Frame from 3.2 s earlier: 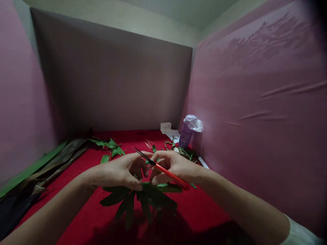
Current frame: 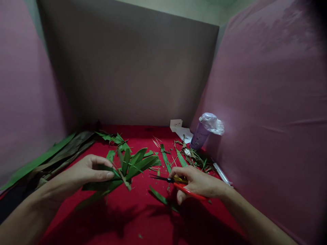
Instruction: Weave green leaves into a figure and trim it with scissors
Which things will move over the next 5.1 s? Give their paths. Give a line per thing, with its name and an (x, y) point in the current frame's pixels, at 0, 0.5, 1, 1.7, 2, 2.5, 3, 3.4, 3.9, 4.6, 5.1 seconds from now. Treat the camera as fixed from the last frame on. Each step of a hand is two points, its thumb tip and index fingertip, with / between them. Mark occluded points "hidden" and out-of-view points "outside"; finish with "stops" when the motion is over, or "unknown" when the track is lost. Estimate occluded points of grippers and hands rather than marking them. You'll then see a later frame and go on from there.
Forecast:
woven green leaf figure: (124, 174) hidden hidden (126, 187) (126, 188) (126, 188) stops
red-handled scissors: (181, 186) (172, 188) (174, 192) (173, 192) (173, 193) (172, 194) (174, 194) (174, 195) (174, 195) (172, 196) (172, 198)
right hand: (176, 204)/(173, 185) (167, 204)/(167, 189) (168, 211)/(169, 194) (167, 209)/(166, 197) (167, 211)/(167, 199) (167, 211)/(168, 199) (168, 210)/(169, 197) (168, 206)/(169, 198) (168, 207)/(169, 200) (168, 216)/(168, 199) (165, 211)/(169, 203)

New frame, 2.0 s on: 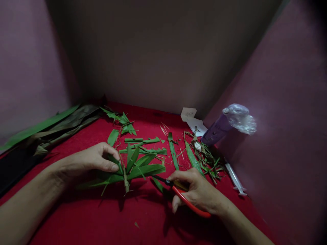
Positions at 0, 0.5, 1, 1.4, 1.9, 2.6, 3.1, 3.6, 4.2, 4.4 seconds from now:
red-handled scissors: (178, 189) (177, 190) (179, 190) (179, 191) (179, 191) (177, 192) (176, 194) (175, 197) stops
left hand: (118, 168)/(119, 163) (118, 169)/(119, 163) (117, 170)/(118, 165) (118, 170)/(118, 166) (117, 170)/(118, 164) (117, 170)/(118, 165) (117, 171)/(118, 165) (116, 173)/(117, 168) stops
right hand: (170, 210)/(170, 193) (169, 209)/(171, 194) (170, 207)/(172, 191) (171, 203)/(172, 192) (170, 203)/(172, 194) (170, 214)/(171, 193) (167, 208)/(172, 198) (167, 206)/(175, 201) (167, 226)/(177, 202) (165, 210)/(175, 202)

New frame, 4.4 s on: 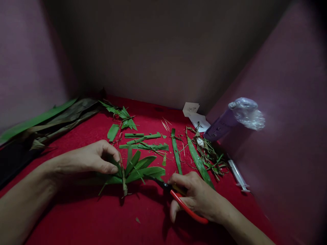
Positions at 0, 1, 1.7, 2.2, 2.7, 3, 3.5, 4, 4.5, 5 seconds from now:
left hand: (116, 170)/(117, 166) (116, 171)/(116, 166) (116, 172)/(117, 169) (116, 173)/(117, 170) (116, 174)/(117, 171) (117, 174)/(117, 171) (116, 174)/(117, 171) (116, 175)/(117, 171) (114, 171)/(115, 166) (112, 168)/(113, 159)
right hand: (167, 207)/(177, 199) (166, 211)/(176, 199) (165, 224)/(175, 197) (165, 219)/(173, 199) (163, 219)/(172, 199) (167, 201)/(171, 199) (164, 230)/(176, 201) (163, 212)/(177, 202) (170, 207)/(174, 195) (168, 222)/(177, 193)

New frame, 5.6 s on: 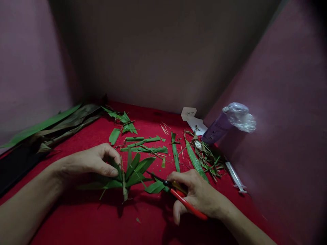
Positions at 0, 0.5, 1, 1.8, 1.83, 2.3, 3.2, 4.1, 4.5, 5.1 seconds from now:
red-handled scissors: (176, 193) (173, 192) (170, 186) (171, 188) (171, 188) (170, 188) stops
right hand: (169, 224)/(177, 195) (167, 224)/(182, 193) (165, 218)/(177, 188) (165, 217)/(177, 190) (165, 217)/(177, 191) (165, 218)/(175, 191) (163, 218)/(175, 192) (163, 215)/(174, 194) (163, 208)/(174, 193) (164, 225)/(174, 194)

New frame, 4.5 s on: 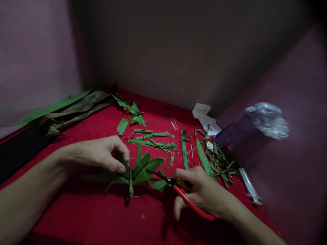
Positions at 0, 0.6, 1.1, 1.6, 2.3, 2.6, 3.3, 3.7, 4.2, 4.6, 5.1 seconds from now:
red-handled scissors: (180, 190) (180, 192) (177, 193) (176, 192) (176, 195) (175, 195) (175, 197) (173, 195) (172, 196) (172, 194) (188, 167)
left hand: (125, 171)/(126, 162) (124, 171)/(126, 163) (125, 173)/(127, 166) (125, 174)/(127, 169) (124, 175)/(126, 172) (124, 175)/(126, 173) (123, 177)/(126, 174) (123, 177)/(125, 175) (125, 177)/(126, 174) (124, 176)/(126, 173) (125, 165)/(127, 157)
right hand: (171, 209)/(184, 195) (172, 229)/(183, 197) (169, 220)/(183, 196) (166, 212)/(182, 196) (168, 225)/(184, 199) (168, 206)/(180, 202) (167, 225)/(183, 200) (167, 215)/(179, 200) (162, 228)/(181, 199) (164, 202)/(178, 200) (176, 179)/(177, 163)

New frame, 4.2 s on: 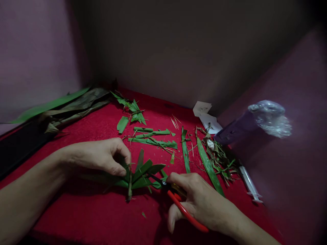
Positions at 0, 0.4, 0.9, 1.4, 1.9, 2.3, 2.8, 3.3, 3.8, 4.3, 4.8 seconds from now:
woven green leaf figure: (130, 177) (130, 176) (134, 169) (138, 174) (136, 181) (137, 179) (136, 181) (158, 141) (165, 135) (151, 120) (136, 123)
red-handled scissors: (173, 195) (173, 193) (190, 166) (177, 163) (165, 171) (166, 171) (169, 174) (191, 161) (193, 172) (197, 173) (183, 174)
left hand: (125, 176)/(127, 172) (125, 175)/(126, 171) (125, 164)/(127, 156) (130, 167)/(131, 161) (131, 175)/(132, 169) (130, 175)/(131, 171) (132, 176)/(135, 172) (135, 150)/(132, 146) (170, 154)/(167, 146) (146, 128)/(146, 125) (127, 126)/(130, 123)
right hand: (163, 226)/(182, 198) (165, 201)/(178, 198) (177, 178)/(178, 162) (159, 179)/(163, 154) (148, 185)/(157, 160) (148, 182)/(157, 160) (147, 184)/(157, 163) (180, 154)/(188, 144) (180, 161)/(196, 152) (181, 179)/(188, 162) (174, 193)/(175, 172)

